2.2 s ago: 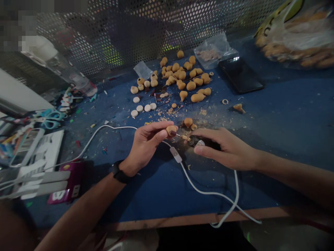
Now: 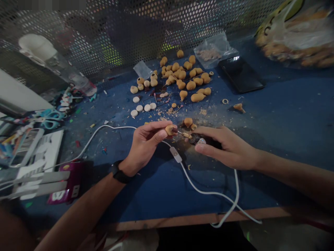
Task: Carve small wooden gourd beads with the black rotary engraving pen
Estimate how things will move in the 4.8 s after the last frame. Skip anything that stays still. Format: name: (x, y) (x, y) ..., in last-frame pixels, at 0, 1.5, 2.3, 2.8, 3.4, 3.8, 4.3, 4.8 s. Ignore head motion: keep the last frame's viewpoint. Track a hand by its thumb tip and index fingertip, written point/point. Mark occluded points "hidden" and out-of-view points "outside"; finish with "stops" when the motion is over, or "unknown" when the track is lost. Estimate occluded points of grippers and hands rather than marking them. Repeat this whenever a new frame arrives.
black corded rotary engraving pen: (209, 143) (209, 144) (210, 136) (213, 130) (216, 128) (216, 128) (218, 124) (211, 129)
sanding drum bit: (175, 130) (174, 134) (180, 120) (188, 105) (192, 99) (192, 99) (192, 99) (180, 125)
left hand: (172, 129)/(170, 124) (172, 131)/(172, 125) (171, 126)/(167, 122) (168, 123)/(163, 121) (165, 121)/(163, 120) (166, 122)/(163, 120) (181, 144)/(183, 143) (179, 150)/(188, 152)
right hand: (189, 146)/(185, 144) (189, 148)/(183, 143) (193, 137)/(193, 140) (198, 125)/(198, 132) (202, 119)/(198, 127) (203, 119)/(199, 128) (202, 120)/(204, 128) (196, 130)/(195, 122)

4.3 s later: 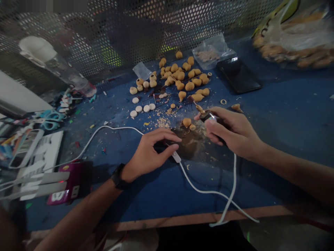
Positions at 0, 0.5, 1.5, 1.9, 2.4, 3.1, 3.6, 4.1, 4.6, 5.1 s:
black corded rotary engraving pen: (216, 124) (209, 129) (204, 143) (204, 146) (206, 146) (212, 134) (215, 119) (215, 120) (219, 123) (219, 123)
sanding drum bit: (190, 100) (179, 125) hidden hidden hidden hidden (186, 113) (186, 110) (186, 108) hidden
left hand: (180, 144)/(182, 143) (178, 150)/(186, 152) (171, 138)/(171, 135) (174, 145)/(175, 145) (178, 154)/(178, 153) (172, 142)/(176, 136) (168, 141)/(174, 140) (158, 143)/(179, 143) (165, 141)/(176, 141) (163, 139)/(175, 140)
right hand: (199, 120)/(202, 128) (195, 130)/(194, 123) (193, 144)/(186, 134) (194, 148)/(186, 137) (204, 143)/(183, 144) (198, 137)/(184, 127) (205, 118)/(200, 111) (205, 113)/(199, 112) (203, 53)/(192, 58) (192, 80)/(195, 83)

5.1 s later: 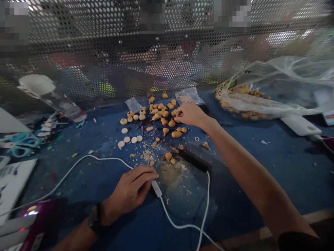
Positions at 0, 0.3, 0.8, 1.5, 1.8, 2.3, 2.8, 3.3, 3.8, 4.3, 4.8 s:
right hand: (176, 119)/(178, 121) (173, 116)/(175, 120) (172, 129)/(171, 122) (178, 119)/(171, 119) (175, 125)/(169, 125) (172, 121)/(171, 120) (184, 108)/(179, 107) (180, 108)/(173, 106) (165, 115)/(160, 113) (169, 114)/(160, 110) (172, 116)/(161, 110)

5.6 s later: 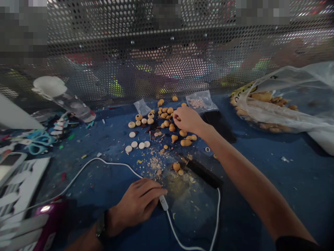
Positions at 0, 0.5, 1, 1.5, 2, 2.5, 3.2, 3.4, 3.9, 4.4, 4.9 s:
black corded rotary engraving pen: (204, 174) (204, 174) (204, 174) (204, 174) (204, 174) (204, 174) (203, 166) (202, 166) (196, 183) (194, 196) (184, 210)
small tan wooden gourd: hidden hidden hidden (167, 121) (162, 121) (151, 159) (183, 199) stops
left hand: (155, 189)/(166, 192) (156, 191)/(166, 193) (155, 189)/(166, 193) (154, 191)/(166, 193) (155, 188)/(164, 190) (148, 174)/(151, 172) (148, 173)/(151, 168) (148, 172)/(152, 169) (162, 187)/(165, 177) (167, 202)/(167, 196) (176, 215)/(177, 198)
right hand: (175, 119)/(173, 121) (174, 120)/(167, 118) (176, 121)/(168, 124) (173, 116)/(169, 117) (164, 124)/(163, 115) (160, 156)/(156, 151) (192, 165)/(192, 162) (193, 169)/(196, 166) (190, 183)/(184, 177) (187, 197)/(173, 193) (186, 203)/(173, 201)

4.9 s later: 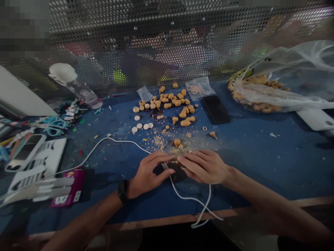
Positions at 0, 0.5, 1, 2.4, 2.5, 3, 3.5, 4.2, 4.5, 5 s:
black corded rotary engraving pen: (182, 169) (181, 179) (163, 163) (154, 174) (154, 174) (153, 171) (153, 171) (153, 171) (153, 170) (148, 165)
left hand: (175, 171)/(176, 160) (185, 196)/(183, 170) (168, 165)/(173, 155) (170, 175)/(171, 173) (170, 176)/(171, 174) (168, 170)/(168, 172) (169, 170)/(166, 173) (168, 169)/(166, 173) (165, 167)/(166, 171) (163, 162)/(165, 163)
right hand: (183, 166)/(172, 159) (185, 171)/(188, 139) (185, 157)/(182, 153) (176, 175)/(178, 177) (177, 176)/(177, 176) (174, 171)/(177, 170) (176, 170)/(175, 171) (175, 171)/(175, 171) (176, 169)/(174, 168) (182, 162)/(180, 165)

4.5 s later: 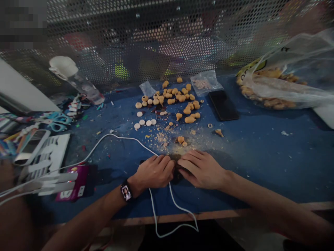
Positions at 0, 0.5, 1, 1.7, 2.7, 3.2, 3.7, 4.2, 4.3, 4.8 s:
black corded rotary engraving pen: (156, 167) (151, 162) (148, 157) (137, 146) (138, 146) (139, 147) (144, 150) stops
left hand: (168, 165)/(169, 168) (166, 159)/(168, 160) (160, 153)/(163, 153) (148, 140)/(151, 139) (149, 141)/(153, 140) (150, 142)/(154, 141) (156, 148)/(157, 148) stops
right hand: (180, 167)/(177, 165) (187, 160)/(184, 163) (187, 153)/(183, 154) (162, 127)/(160, 127) (171, 113)/(169, 112) (169, 124)/(166, 121) (175, 148)/(169, 145) (173, 150)/(166, 148) (173, 150)/(166, 148) (173, 152)/(168, 151)

